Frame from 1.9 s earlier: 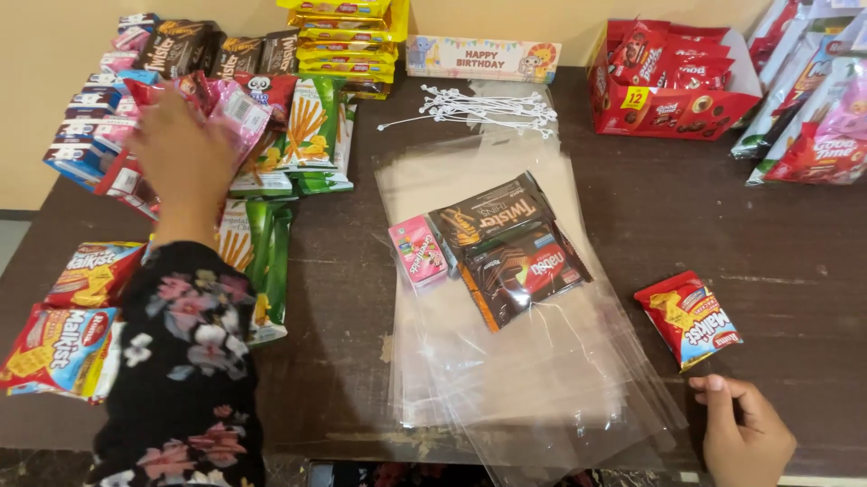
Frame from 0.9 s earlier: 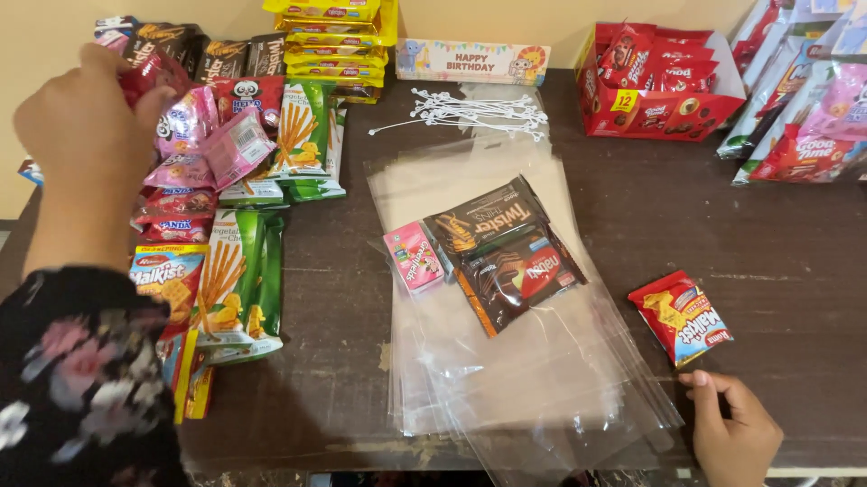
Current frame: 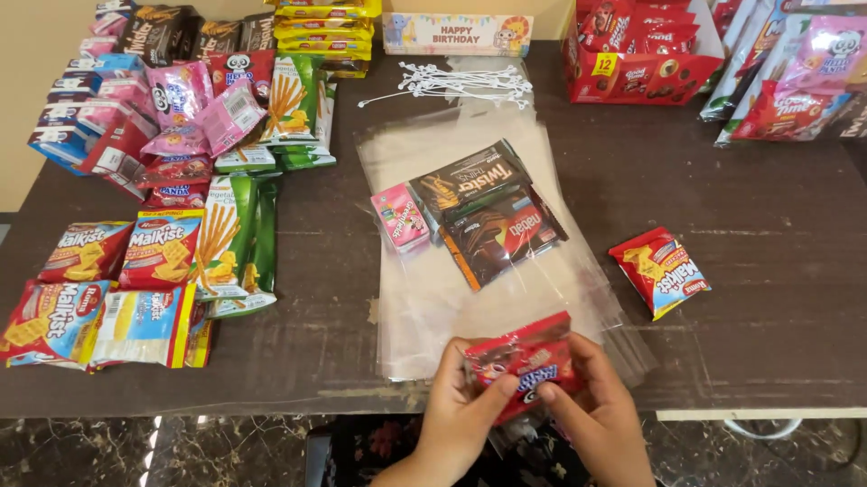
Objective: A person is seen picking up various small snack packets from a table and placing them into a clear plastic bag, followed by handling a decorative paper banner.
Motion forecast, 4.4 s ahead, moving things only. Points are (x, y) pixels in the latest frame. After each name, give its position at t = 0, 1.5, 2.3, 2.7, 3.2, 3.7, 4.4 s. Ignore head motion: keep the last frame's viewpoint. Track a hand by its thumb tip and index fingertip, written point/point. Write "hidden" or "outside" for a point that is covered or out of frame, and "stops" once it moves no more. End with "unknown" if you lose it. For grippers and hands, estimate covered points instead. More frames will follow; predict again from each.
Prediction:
red Hello Panda packet: (523, 368) (616, 430) (595, 448) (589, 415) (477, 306) (459, 284) (433, 268)
left hand: (511, 376)/(495, 358) (537, 423)/(520, 425) (562, 396)/(550, 399) (569, 399)/(551, 417) (568, 416)/(556, 420) (575, 412)/(554, 428) (580, 418)/(558, 432)
right hand: (542, 387)/(554, 333) (645, 422)/(624, 390) (626, 450)/(608, 410) (621, 416)/(610, 387) (514, 323)/(511, 283) (472, 327)/(458, 287) (440, 300)/(439, 257)

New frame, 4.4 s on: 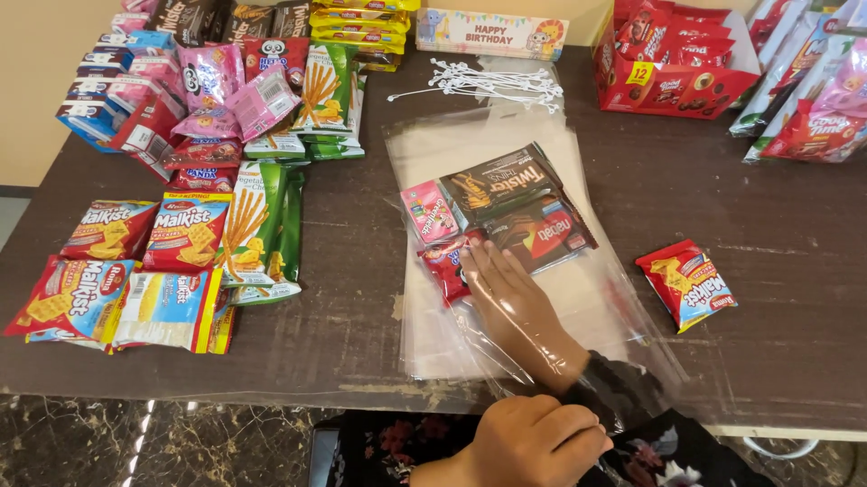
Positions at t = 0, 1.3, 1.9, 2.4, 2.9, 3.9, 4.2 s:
left hand: (611, 427)/(586, 440) (434, 200)/(453, 183) (431, 199)/(456, 188) (453, 222)/(458, 194) (487, 256)/(489, 211) stops
right hand: (461, 300)/(463, 257) (468, 288)/(468, 249) (461, 294)/(452, 259) (465, 298)/(475, 244) (468, 305)/(478, 242) (475, 282)/(476, 231) (482, 294)/(487, 241)

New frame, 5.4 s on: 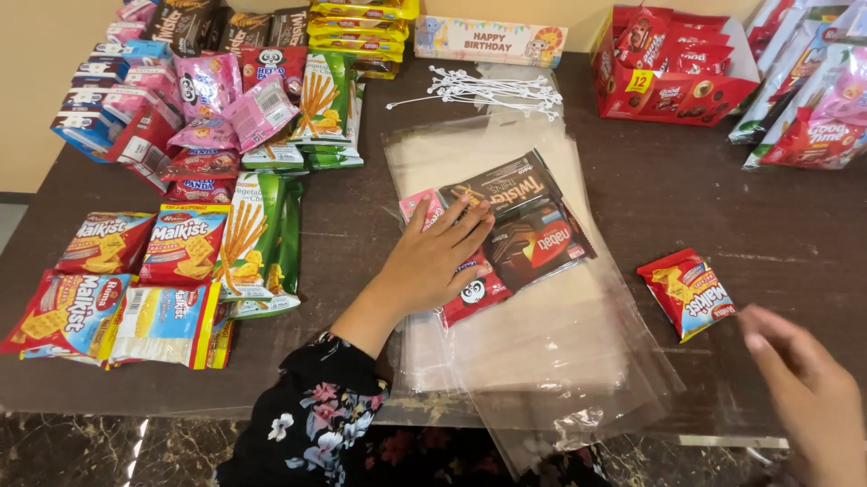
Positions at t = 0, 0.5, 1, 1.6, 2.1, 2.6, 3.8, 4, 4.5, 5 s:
red and blue Malkist cracker packet: (687, 292) (687, 292) (689, 288) (731, 445) (696, 472) (672, 475) (561, 347) (551, 309) (532, 257) (519, 249)
left hand: (485, 270)/(492, 219) (420, 220)/(434, 164) (422, 218)/(428, 165) (616, 466)/(631, 447) (588, 443)/(603, 413) (552, 423)/(585, 410) (623, 451)/(644, 424) (629, 461)/(648, 432) (627, 445)/(638, 435) (630, 453)/(640, 439)
right hand: (748, 342)/(749, 312) (689, 323)/(750, 282) (672, 315)/(724, 278) outside/(732, 420) outside/(707, 458) (683, 474)/(669, 444) (564, 373)/(574, 337) (537, 331)/(556, 293) (536, 310)/(535, 270) (507, 320)/(514, 264)

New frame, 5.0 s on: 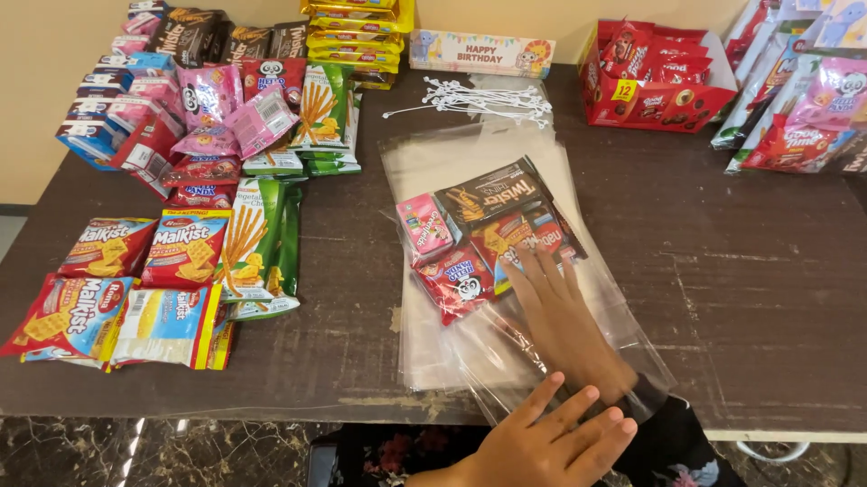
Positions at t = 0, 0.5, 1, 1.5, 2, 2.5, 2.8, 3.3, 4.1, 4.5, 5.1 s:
red Good Time cookie packet: (627, 51) (627, 51) (627, 51) (627, 51) (627, 51) (627, 51) (627, 51) (627, 51) (620, 49) (641, 58) (554, 202)
clear plastic bag: (531, 306) (532, 312) (529, 318) (533, 318) (532, 320) (525, 322) (522, 322) (509, 324) stops
left hand: (619, 442)/(628, 426) (517, 292)/(511, 243) (504, 285)/(509, 240) (472, 251)/(486, 217) (481, 265)/(500, 239) (513, 289)/(518, 240) (516, 306)/(521, 253) (516, 311)/(533, 260) (506, 279)/(531, 260) (520, 315)/(535, 262) (512, 242)/(497, 189)
right hand: (500, 318)/(506, 264) (501, 320)/(500, 269) (504, 335)/(508, 272) (497, 334)/(510, 270) (496, 333)/(496, 277) (500, 342)/(521, 263) (520, 361)/(541, 292) (793, 412)/(758, 359) (639, 57)/(643, 18) (650, 67)/(655, 53) (567, 209)/(552, 193)

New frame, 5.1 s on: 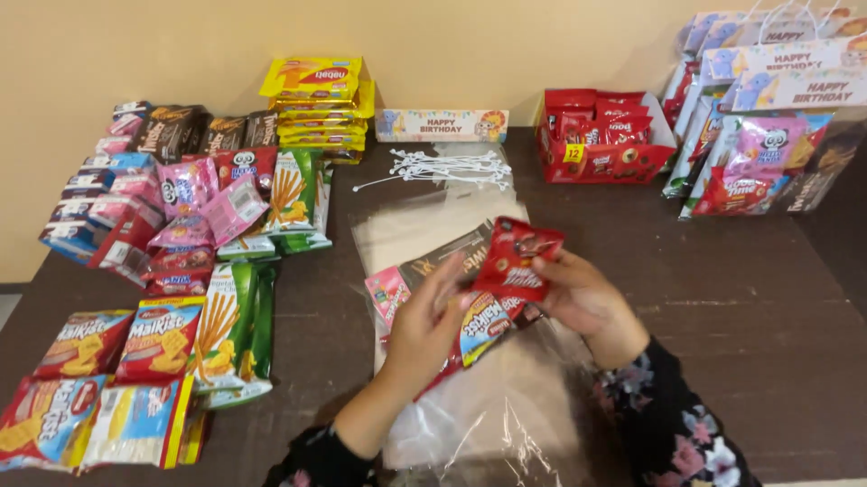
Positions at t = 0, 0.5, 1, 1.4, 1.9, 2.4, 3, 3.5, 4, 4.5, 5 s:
red Good Time cookie packet: (518, 260) (491, 289) (478, 301) (496, 277) (632, 240) outside (551, 417) (531, 362) (510, 306) (495, 300) (508, 302)
clear plastic bag: (490, 376) (490, 376) (490, 376) (490, 376) (490, 376) (489, 361) (496, 352) (500, 352) (502, 350) (501, 350) (510, 361)
left hand: (473, 308)/(457, 257) (475, 291)/(472, 259) (458, 286)/(464, 261) (453, 279)/(461, 264) (505, 349)/(519, 304) (556, 481)/(563, 464) outside/(584, 464) outside/(592, 469) outside/(591, 472) outside/(588, 454) (478, 351)/(471, 305)
right hand: (530, 265)/(517, 249) (509, 279)/(503, 269) (501, 303)/(492, 280) (527, 277)/(523, 257) (648, 258)/(640, 217) outside/(698, 464) outside/(569, 441) unknown

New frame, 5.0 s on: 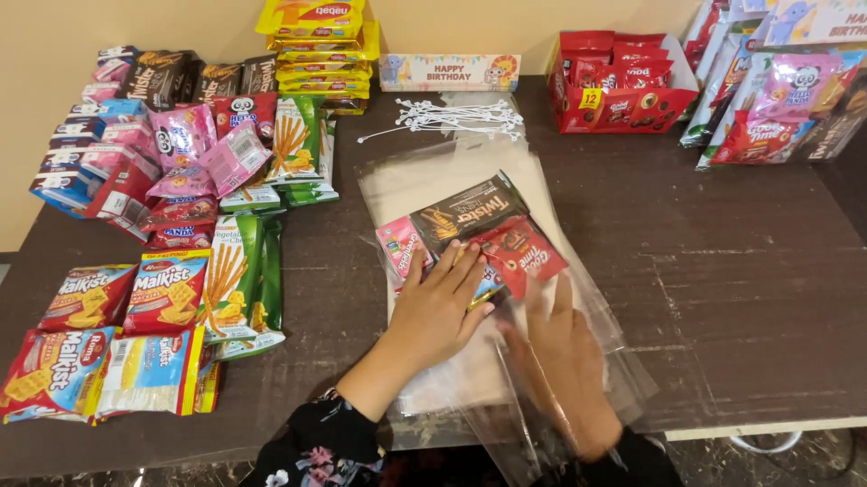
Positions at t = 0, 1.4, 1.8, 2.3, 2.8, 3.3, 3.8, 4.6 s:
red and blue Malkist cracker packet: (485, 280) (474, 272) (485, 277) (483, 277) (479, 281) (470, 289) (470, 279) (478, 280)
red Good Time cookie packet: (523, 256) (522, 247) (520, 243) (529, 243) (529, 239) (525, 244) (527, 245) (531, 233)
left hand: (493, 306)/(484, 260) (452, 273)/(451, 240) (486, 307)/(486, 260) (490, 313)/(487, 270) (493, 315)/(486, 265) (468, 293)/(475, 245) (460, 282)/(464, 248) (471, 293)/(470, 250)
right hand: (501, 326)/(533, 272) (494, 305)/(485, 274) (496, 303)/(498, 255) (493, 300)/(503, 251) (485, 285)/(500, 245) (480, 318)/(477, 268) (481, 327)/(480, 273) (495, 295)/(502, 242)

